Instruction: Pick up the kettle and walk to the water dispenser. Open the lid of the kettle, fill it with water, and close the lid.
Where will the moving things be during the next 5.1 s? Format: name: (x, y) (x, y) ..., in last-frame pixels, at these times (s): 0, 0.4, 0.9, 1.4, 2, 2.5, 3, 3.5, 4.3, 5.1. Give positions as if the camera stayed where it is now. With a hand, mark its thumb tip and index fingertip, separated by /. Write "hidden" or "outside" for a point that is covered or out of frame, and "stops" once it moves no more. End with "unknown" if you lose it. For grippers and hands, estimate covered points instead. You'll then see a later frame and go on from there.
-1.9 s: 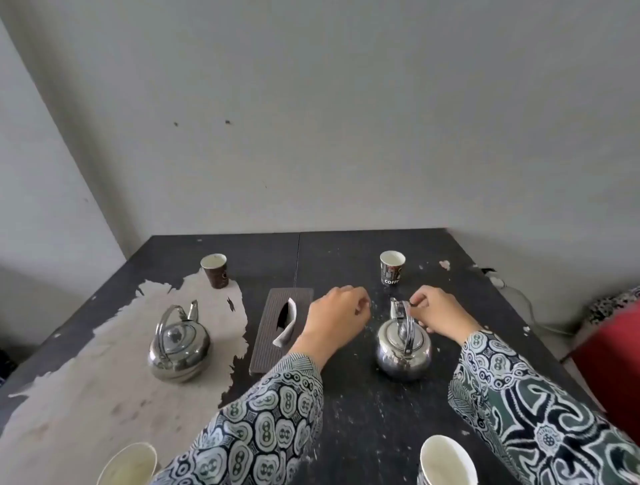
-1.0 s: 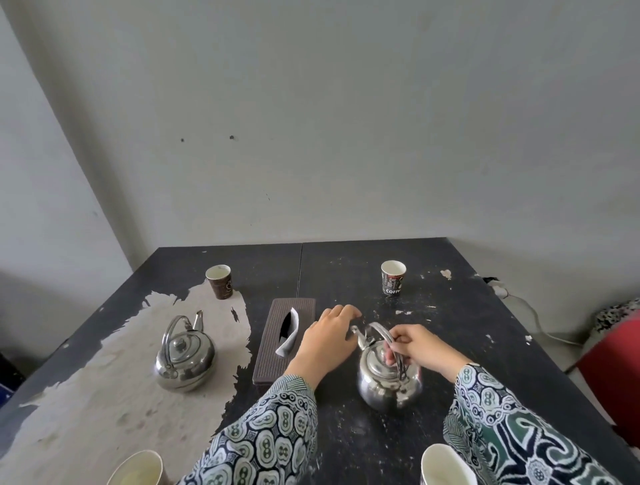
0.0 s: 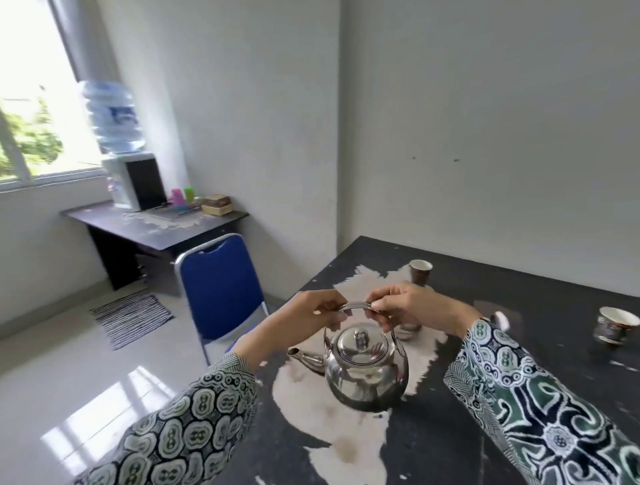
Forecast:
steel kettle: (365, 370) (113, 354) outside outside (2, 209) (51, 192) (80, 193) (94, 197) (101, 205) (99, 205)
round steel kettle lid: (362, 344) (124, 332) outside outside (13, 208) (59, 193) (86, 195) (101, 201) stops
left hand: (347, 316)/(349, 316) (125, 306)/(122, 307) outside outside (8, 189)/outside (53, 179)/(46, 182) (82, 184)/(79, 187) (98, 191)/(94, 193) (92, 208)/(92, 207) (101, 203)/(106, 199)
right hand: (371, 308)/(367, 317) (143, 297)/(139, 307) (10, 278)/(14, 288) outside (14, 198)/(14, 197) (57, 183)/(58, 184) (85, 186)/(83, 187) (100, 194)/(98, 193) (98, 210)/(97, 206) (99, 200)/(105, 204)

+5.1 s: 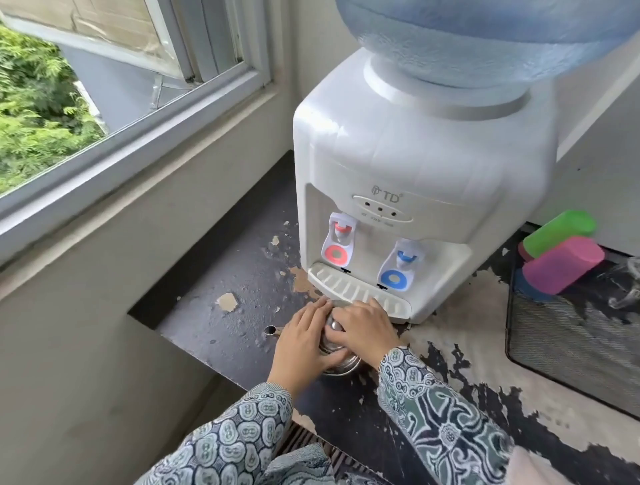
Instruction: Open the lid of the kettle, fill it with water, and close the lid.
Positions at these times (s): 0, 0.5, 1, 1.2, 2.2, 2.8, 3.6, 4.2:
steel kettle: (336, 348) (335, 349) (337, 339) (339, 339) (344, 336) (383, 309) stops
round steel kettle lid: (336, 329) (335, 330) (375, 317) (400, 349) (401, 366) stops
blue dispenser tap lever: (394, 278) (394, 278) (394, 278) (394, 278) (394, 278) (394, 278) (403, 285) (408, 283)
left hand: (352, 346)/(333, 301) (356, 347)/(334, 309) (359, 348)/(334, 300) (355, 349)/(334, 302) (341, 379)/(319, 302) (377, 331)/(359, 275) (380, 326)/(353, 283) (380, 325)/(351, 281)
right hand: (325, 321)/(337, 320) (328, 314)/(339, 325) (377, 309)/(389, 327) (398, 344)/(408, 355) (347, 377)/(380, 313) (385, 339)/(421, 289) (414, 283)/(410, 298) (396, 304)/(414, 282)

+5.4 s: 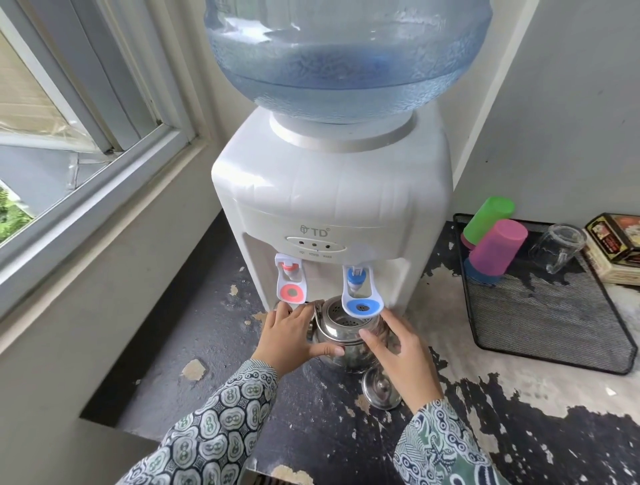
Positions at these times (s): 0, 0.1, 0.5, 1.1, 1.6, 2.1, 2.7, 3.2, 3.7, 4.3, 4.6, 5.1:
steel kettle: (346, 336) (346, 336) (347, 336) (347, 335) (347, 333) (349, 335) (350, 334) (349, 336) (350, 337) (350, 336) (349, 345) (327, 384)
blue dispenser tap lever: (362, 306) (361, 306) (362, 306) (362, 306) (362, 308) (361, 307) (362, 306) (361, 307) (356, 318) (353, 302) stops
left hand: (344, 352)/(315, 302) (344, 353)/(315, 302) (346, 354)/(316, 304) (347, 354)/(315, 308) (346, 353)/(317, 303) (348, 355)/(314, 312) (348, 355)/(317, 307) (345, 355)/(317, 303) (347, 356)/(315, 308) (345, 364)/(322, 293) (348, 380)/(320, 310) (323, 428)/(296, 356)
right hand: (361, 334)/(371, 298) (361, 333)/(371, 298) (364, 334)/(375, 297) (366, 333)/(375, 297) (366, 332)/(377, 298) (378, 319)/(375, 306) (370, 289)/(386, 315) (370, 292)/(380, 316) (362, 311)/(375, 326) (368, 316)/(399, 315) (371, 334)/(382, 330) (350, 387)/(358, 372)

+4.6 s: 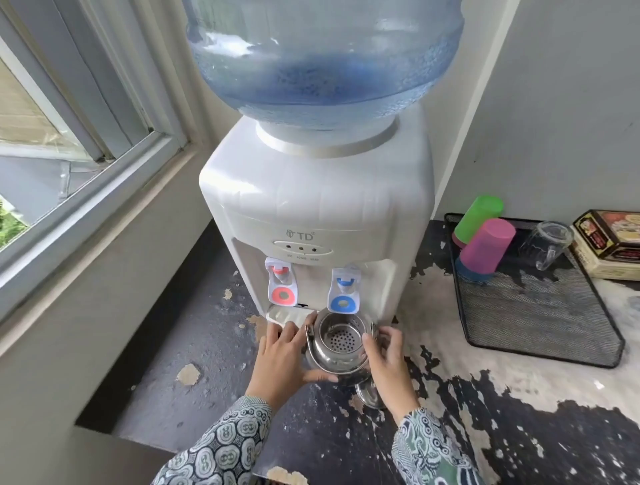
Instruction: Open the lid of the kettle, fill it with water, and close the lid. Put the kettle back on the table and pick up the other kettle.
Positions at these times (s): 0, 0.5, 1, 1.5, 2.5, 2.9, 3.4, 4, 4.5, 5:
steel kettle: (340, 346) (320, 385) (319, 385) (315, 388) (313, 388) (315, 386) (313, 390) (329, 396) outside hidden
round steel kettle lid: (371, 391) (371, 391) (373, 385) (321, 355) (314, 373) (315, 374) (313, 378) (329, 385) outside hidden
left hand: (339, 381)/(312, 312) (316, 429)/(289, 359) (314, 423)/(287, 359) (315, 425)/(286, 353) (317, 429)/(285, 352) (311, 428)/(286, 348) (287, 370)/(292, 355) (325, 344)/(305, 381) outside unknown
right hand: (362, 335)/(373, 330) (342, 387)/(350, 372) (372, 391)/(370, 372) (322, 364)/(324, 346) (312, 384)/(306, 365) (320, 424)/(319, 375) (322, 369)/(321, 365) (333, 341)/(329, 362) outside unknown

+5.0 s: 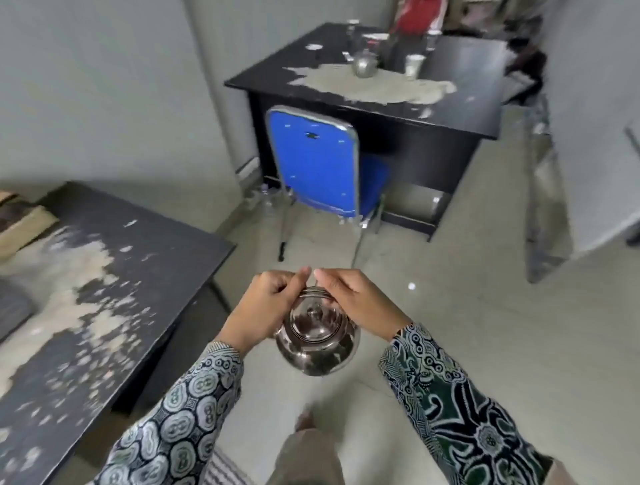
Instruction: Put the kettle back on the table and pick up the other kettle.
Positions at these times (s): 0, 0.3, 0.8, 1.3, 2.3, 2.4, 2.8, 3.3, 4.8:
steel kettle: (317, 336) (424, 246) (499, 136) (551, 69) (517, 17) (514, 14) outside outside (406, 25)
round steel kettle lid: (315, 318) (425, 235) (501, 130) (550, 64) (514, 10) (511, 7) outside outside (405, 21)
left hand: (311, 266)/(288, 305) (430, 202)/(409, 224) (510, 109)/(500, 128) (557, 36)/(544, 60) (512, 16)/(509, 10) (513, 16)/(508, 10) (509, 1)/outside outside (410, 41)/(406, 27)
right hand: (310, 272)/(299, 287) (430, 207)/(437, 224) (508, 113)/(514, 123) (558, 51)/(554, 55) outside/(512, 4) outside outside outside (410, 24)/(407, 27)

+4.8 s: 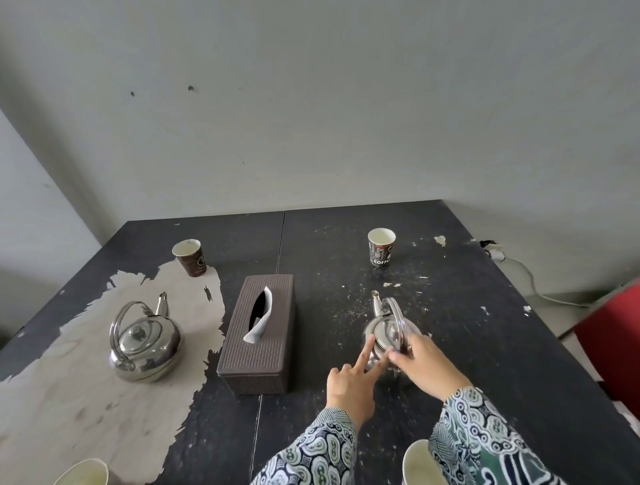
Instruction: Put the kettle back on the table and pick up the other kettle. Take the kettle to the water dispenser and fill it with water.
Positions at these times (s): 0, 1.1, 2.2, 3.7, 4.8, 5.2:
steel kettle: (146, 346) (146, 346) (144, 362) hidden outside outside
round steel kettle lid: (393, 329) (385, 318) (385, 318) hidden hidden hidden
left hand: (363, 388)/(393, 345) (143, 294)/(159, 290) (86, 339)/(95, 340) unknown
right hand: (390, 349)/(398, 346) (213, 312)/(216, 323) (91, 319)/(86, 310) unknown

